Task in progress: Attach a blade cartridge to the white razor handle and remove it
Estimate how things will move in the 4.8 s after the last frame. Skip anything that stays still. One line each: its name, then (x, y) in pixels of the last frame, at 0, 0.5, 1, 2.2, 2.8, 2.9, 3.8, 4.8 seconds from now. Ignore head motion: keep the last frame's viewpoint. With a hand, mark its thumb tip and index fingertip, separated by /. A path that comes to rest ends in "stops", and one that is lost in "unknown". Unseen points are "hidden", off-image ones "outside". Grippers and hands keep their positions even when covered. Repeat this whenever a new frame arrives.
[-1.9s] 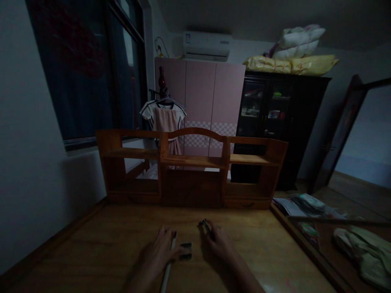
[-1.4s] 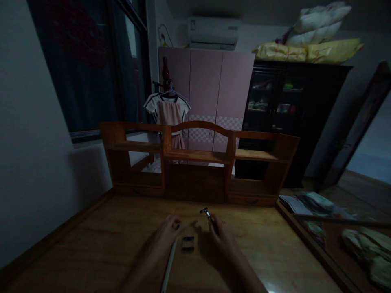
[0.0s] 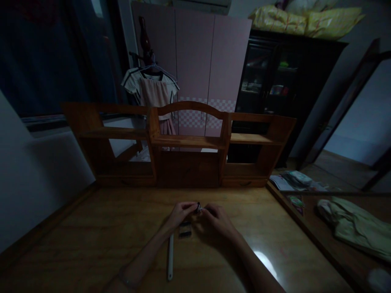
white and black razor handle: (203, 212) (205, 212) (214, 201) (210, 205) (210, 205) (212, 205) (215, 199) (214, 197)
white toothbrush: (171, 248) (171, 248) (171, 248) (171, 248) (179, 239) (177, 239) (183, 197) (185, 198)
dark blade cartridge: (198, 207) (200, 207) (190, 207) (185, 226) (185, 229) stops
left hand: (197, 205)/(201, 206) (198, 207)/(202, 207) (190, 206)/(189, 206) (186, 225)/(186, 217) (188, 242)/(182, 250) (185, 243)/(179, 252) (179, 203)/(183, 198) (180, 206)/(185, 199)
right hand: (205, 211)/(204, 214) (206, 211)/(204, 217) (215, 199)/(211, 204) (212, 203)/(210, 209) (212, 203)/(210, 208) (213, 203)/(210, 207) (214, 202)/(213, 198) (214, 200)/(210, 197)

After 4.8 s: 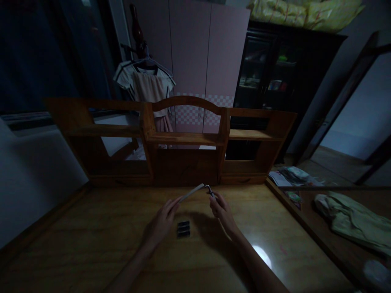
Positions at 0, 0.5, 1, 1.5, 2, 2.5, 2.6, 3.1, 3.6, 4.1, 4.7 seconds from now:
white toothbrush: (183, 197) (183, 198) (185, 201) (185, 199) (186, 204) (186, 201) (186, 204) stops
left hand: (178, 205)/(183, 198) (179, 205)/(182, 198) (181, 206)/(184, 200) (181, 207)/(184, 200) (182, 208)/(186, 201) stops
right hand: (213, 198)/(209, 195) (211, 201)/(208, 198) (210, 204)/(209, 198) (212, 206)/(210, 201) stops

